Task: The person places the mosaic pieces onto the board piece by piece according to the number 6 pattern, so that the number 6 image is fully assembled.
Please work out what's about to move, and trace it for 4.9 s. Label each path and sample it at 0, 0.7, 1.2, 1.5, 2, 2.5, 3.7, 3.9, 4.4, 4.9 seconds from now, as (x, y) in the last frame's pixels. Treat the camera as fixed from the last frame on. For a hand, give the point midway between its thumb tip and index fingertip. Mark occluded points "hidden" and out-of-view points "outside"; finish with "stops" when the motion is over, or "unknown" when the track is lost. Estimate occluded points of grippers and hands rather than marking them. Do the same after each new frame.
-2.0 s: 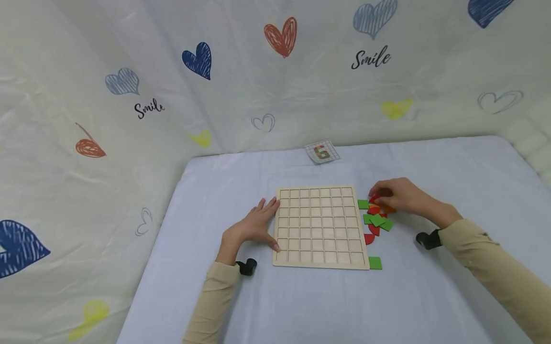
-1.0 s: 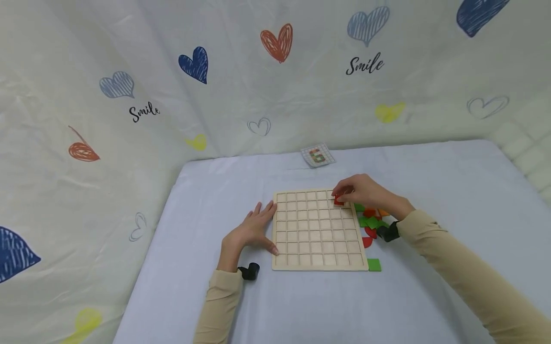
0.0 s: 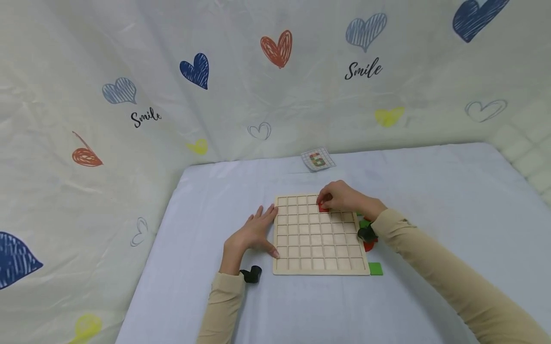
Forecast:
orange square tile: (386, 216) (386, 216) (386, 216) (386, 216) (386, 216) (389, 215) (365, 205) (356, 204) (338, 204) (323, 204)
right hand: (328, 206) (346, 202) (370, 207) (374, 209) (379, 213) (391, 217) (374, 205) (366, 204) (347, 204) (333, 204)

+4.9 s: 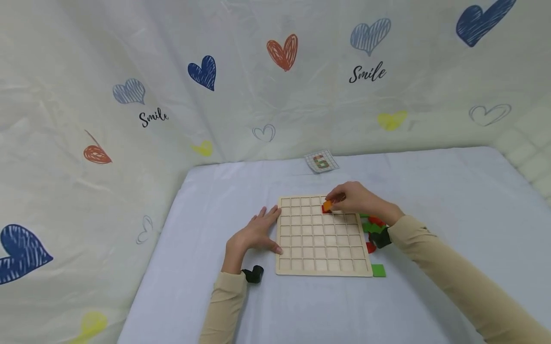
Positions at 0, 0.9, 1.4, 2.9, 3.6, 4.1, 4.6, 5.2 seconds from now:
orange square tile: (326, 205) (316, 209) stops
red quarter-circle tile: (374, 220) (374, 220) (374, 220) (374, 220) (374, 219) (372, 218) (369, 217) (348, 213)
right hand: (336, 205) (325, 209) (324, 210) (373, 212) (380, 223) (378, 220) (374, 221) (354, 214)

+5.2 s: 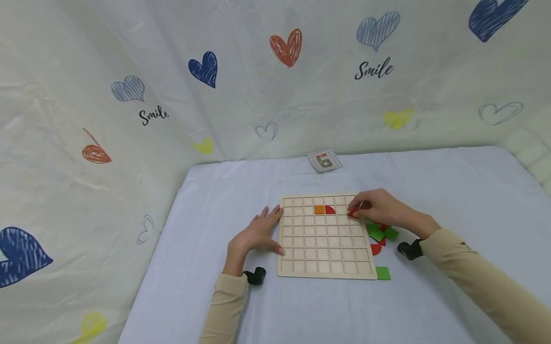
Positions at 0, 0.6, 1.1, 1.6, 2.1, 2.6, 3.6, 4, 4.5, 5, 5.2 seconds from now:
red quarter-circle tile: (352, 214) (327, 209) (313, 209) stops
right hand: (359, 215) (333, 209) (318, 209) (313, 210) (313, 210) (325, 207) (367, 208) (374, 212) (373, 214) (374, 209) (374, 209)

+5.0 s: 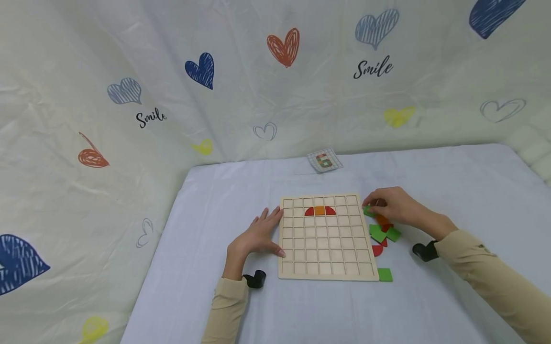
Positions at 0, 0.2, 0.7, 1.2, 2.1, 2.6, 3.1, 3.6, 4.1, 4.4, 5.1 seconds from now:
green square tile: (368, 211) (367, 210) (359, 210) (341, 215) (312, 219) stops
right hand: (374, 210) (374, 209) (368, 211) (350, 215) (319, 220) (317, 222) (320, 221) (341, 215) (363, 214) (375, 215) (387, 220)

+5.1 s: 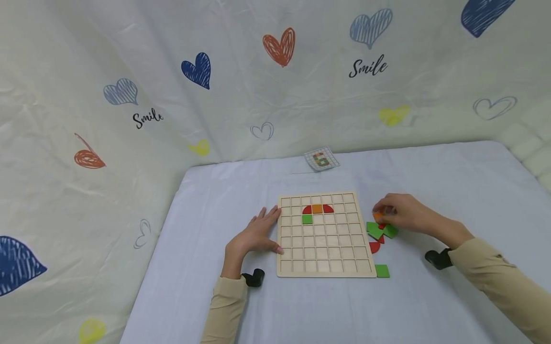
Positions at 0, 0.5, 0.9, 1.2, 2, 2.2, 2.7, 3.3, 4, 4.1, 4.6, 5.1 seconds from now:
orange square tile: (379, 217) (379, 217) (380, 216) (379, 215) (372, 212) (371, 212) (362, 213) (349, 215) (326, 223) (323, 224) (311, 228) (307, 229)
right hand: (384, 217) (385, 220) (384, 218) (383, 216) (380, 214) (379, 214) (371, 215) (358, 217) (334, 225) (331, 226) (319, 229) (317, 230)

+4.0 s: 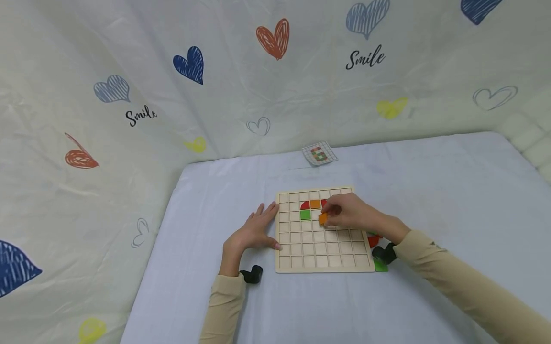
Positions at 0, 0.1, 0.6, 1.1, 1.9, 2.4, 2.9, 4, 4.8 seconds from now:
orange square tile: (324, 219) (321, 220) (309, 224) stops
right hand: (332, 220) (329, 222) (317, 225) (315, 226) (332, 220) (347, 220) (368, 219) (384, 221) (387, 223)

